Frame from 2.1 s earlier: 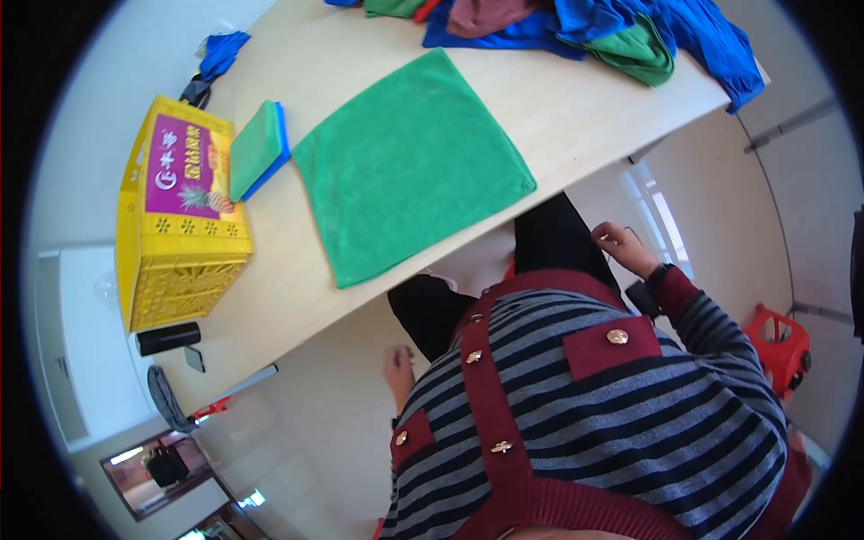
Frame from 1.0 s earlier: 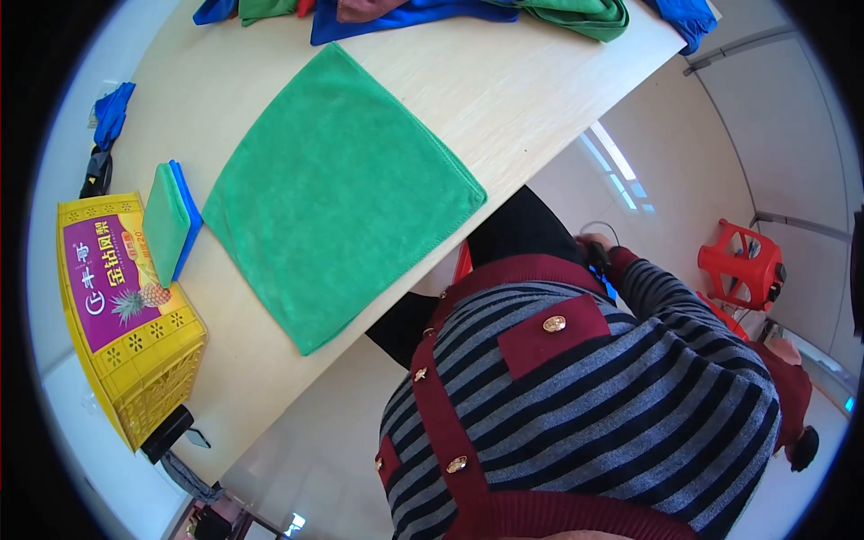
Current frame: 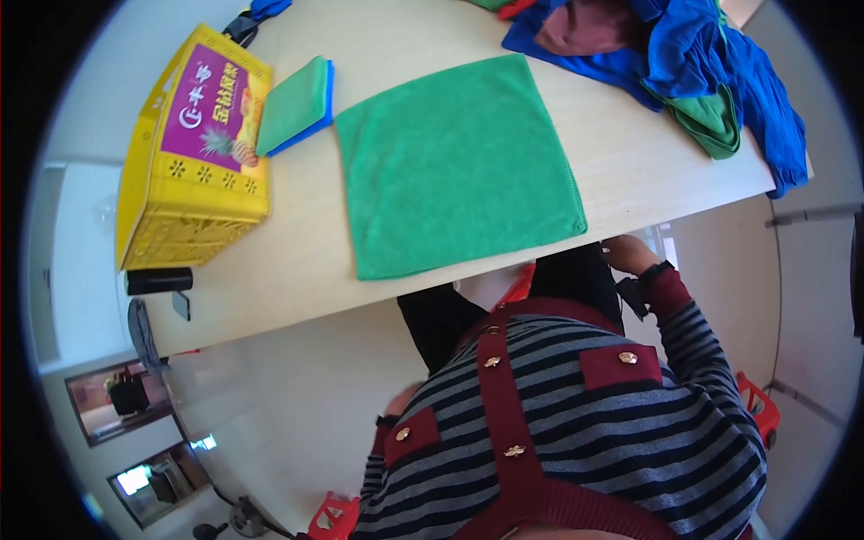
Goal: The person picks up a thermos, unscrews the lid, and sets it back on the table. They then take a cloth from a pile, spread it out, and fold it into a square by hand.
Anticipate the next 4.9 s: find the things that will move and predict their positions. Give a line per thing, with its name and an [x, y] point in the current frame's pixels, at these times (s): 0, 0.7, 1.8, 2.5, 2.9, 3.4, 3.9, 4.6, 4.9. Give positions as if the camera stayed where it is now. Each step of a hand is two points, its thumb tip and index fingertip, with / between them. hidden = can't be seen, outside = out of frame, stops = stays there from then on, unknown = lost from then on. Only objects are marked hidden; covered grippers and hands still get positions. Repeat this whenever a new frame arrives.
left hand: [421, 388]/[419, 378] [406, 214]/[384, 184] [404, 215]/[377, 187] [403, 224]/[375, 195] [401, 230]/[374, 199] [407, 230]/[382, 200] [408, 229]/[384, 198] [414, 236]/[387, 206] [417, 245]/[382, 217]
right hand: [605, 257]/[603, 250] [477, 216]/[480, 168] [543, 213]/[545, 172] [559, 211]/[559, 185] [560, 212]/[563, 185] [562, 215]/[567, 190] [565, 212]/[571, 189] [475, 211]/[475, 166] [498, 189]/[507, 145]

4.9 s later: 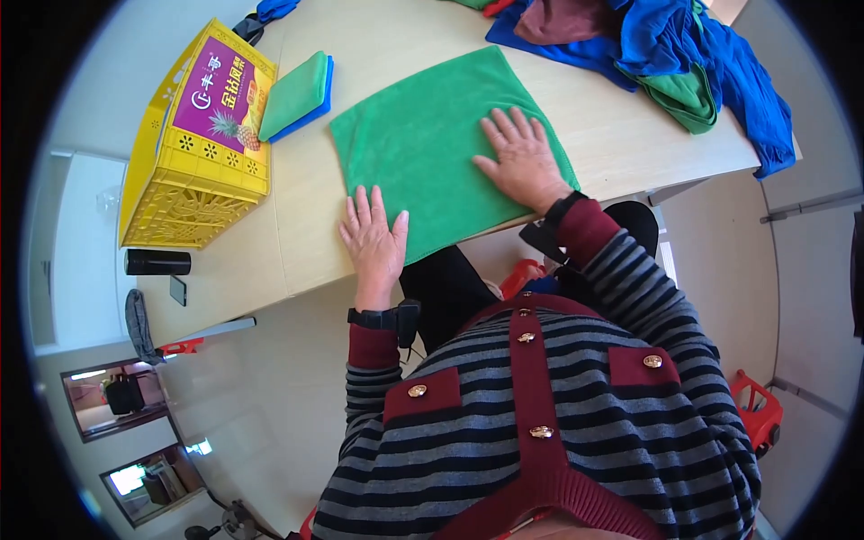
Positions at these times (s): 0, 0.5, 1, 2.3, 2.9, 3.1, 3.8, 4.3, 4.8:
green microfiber cloth: [445, 151] [438, 166] [444, 164] [449, 155] [446, 161] [449, 160] [454, 169] [446, 175] [445, 171]
left hand: [402, 214]/[371, 189] [401, 235]/[369, 208] [416, 170]/[399, 141] [383, 119]/[361, 104] [436, 186]/[415, 157] [420, 196]/[402, 169] [414, 246]/[397, 214] [386, 280]/[387, 266] [345, 188]/[339, 187]
right hand: [478, 159]/[485, 120] [525, 173]/[535, 134] [438, 169]/[438, 127] [469, 82]/[479, 54] [450, 172]/[450, 130] [450, 194]/[447, 155] [558, 178]/[560, 136] [575, 217]/[555, 192] [524, 117]/[531, 119]

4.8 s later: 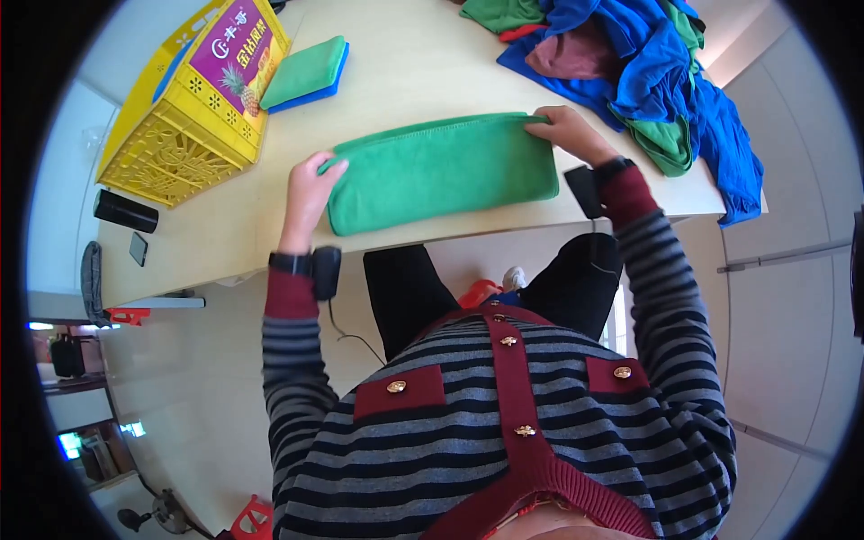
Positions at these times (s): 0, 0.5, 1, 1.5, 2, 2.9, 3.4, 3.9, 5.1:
left hand: [345, 165]/[337, 164] [351, 155]/[334, 144] [446, 211]/[447, 189] [469, 219]/[475, 191] [425, 186]/[409, 158] [401, 174]/[391, 147] [387, 161]/[369, 137] [445, 175]/[433, 145] [399, 164]/[388, 135]
right hand: [524, 134]/[528, 137] [515, 130]/[527, 115] [461, 167]/[464, 149] [462, 167]/[465, 148] [455, 183]/[462, 150] [460, 159]/[465, 129] unknown

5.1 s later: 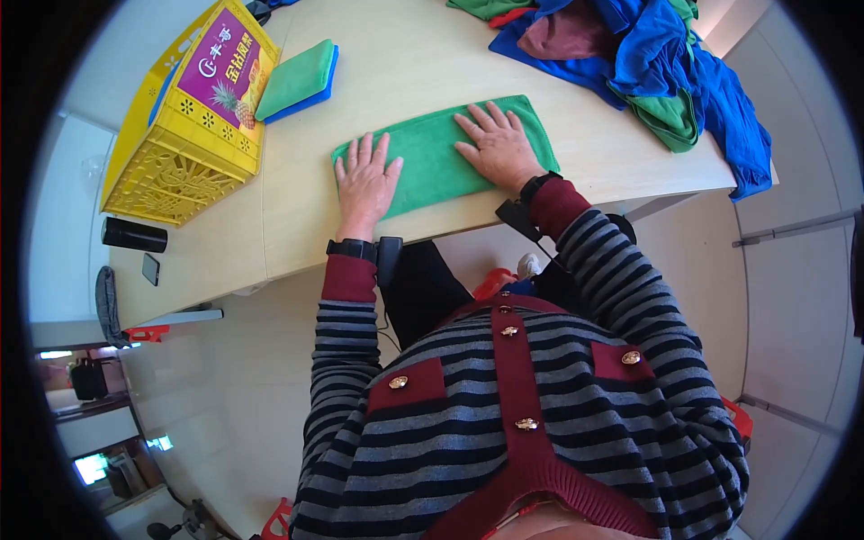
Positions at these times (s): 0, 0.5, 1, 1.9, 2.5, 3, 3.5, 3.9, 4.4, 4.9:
green microfiber cloth: [440, 157] [448, 158] [446, 161] [473, 149] [507, 148] [493, 151] [495, 150] [500, 149] [489, 149] [490, 147]
left hand: [398, 161]/[384, 134] [367, 179]/[337, 167] [360, 179]/[353, 179] [454, 99]/[448, 104] [533, 133]/[512, 139] [456, 129]/[447, 128] [460, 167]/[458, 141] [464, 178]/[457, 142] [467, 174]/[457, 139] [487, 193]/[485, 154]
right hand: [460, 144]/[460, 115] [484, 158]/[487, 129] [439, 202]/[440, 158] [441, 224]/[450, 184] [460, 226]/[456, 207] [444, 226]/[457, 203] [453, 235]/[460, 209] [445, 177]/[450, 158] [483, 149]/[491, 117] [487, 133]/[492, 116]

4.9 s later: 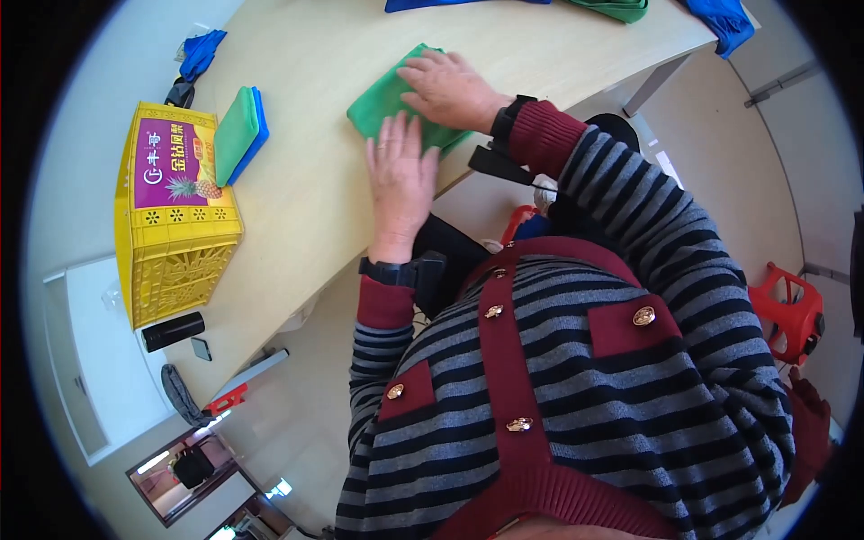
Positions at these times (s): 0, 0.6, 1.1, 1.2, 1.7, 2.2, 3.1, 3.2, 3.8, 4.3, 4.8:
green microfiber cloth: [416, 108] [418, 110] [427, 109] [425, 110] [415, 109] [419, 114] [419, 108] [419, 109] [422, 107] [406, 113] [389, 138]
left hand: [434, 155]/[413, 118] [457, 183]/[444, 148] [400, 116]/[371, 96] [401, 122]/[368, 100] [457, 144]/[416, 106] [451, 186]/[413, 147] [450, 185]/[409, 150] [449, 185]/[408, 151] [463, 173]/[432, 135] [444, 183]/[413, 145] [476, 193]/[443, 158]
right hand: [406, 97]/[407, 76] [395, 104]/[391, 73] [393, 120]/[381, 91] [400, 110]/[391, 80] [408, 98]/[404, 69] [412, 98]/[407, 69] [431, 90]/[427, 62] [442, 85]/[439, 56] [402, 128]/[393, 95] [430, 127]/[422, 98] [407, 125]/[410, 108]

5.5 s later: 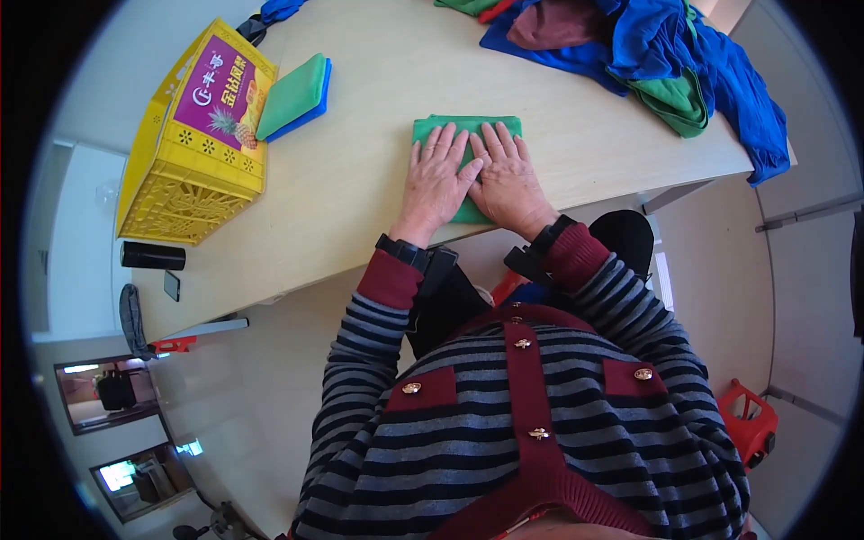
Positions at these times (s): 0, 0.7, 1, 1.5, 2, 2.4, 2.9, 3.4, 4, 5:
left hand: [475, 162]/[462, 131] [452, 156]/[428, 130] [472, 173]/[457, 143] [460, 163]/[439, 133] [478, 155]/[456, 123] [463, 155]/[438, 126] [484, 202]/[466, 162] [465, 202]/[451, 166] [446, 216]/[444, 185] [434, 187]/[408, 159]
right hand: [465, 176]/[476, 135] [463, 176]/[478, 133] [464, 176]/[477, 135] [464, 175]/[478, 134] [467, 174]/[478, 135] [481, 174]/[494, 136] [457, 182]/[464, 144] [474, 168]/[480, 133] [479, 167]/[493, 134] [428, 183]/[428, 146]

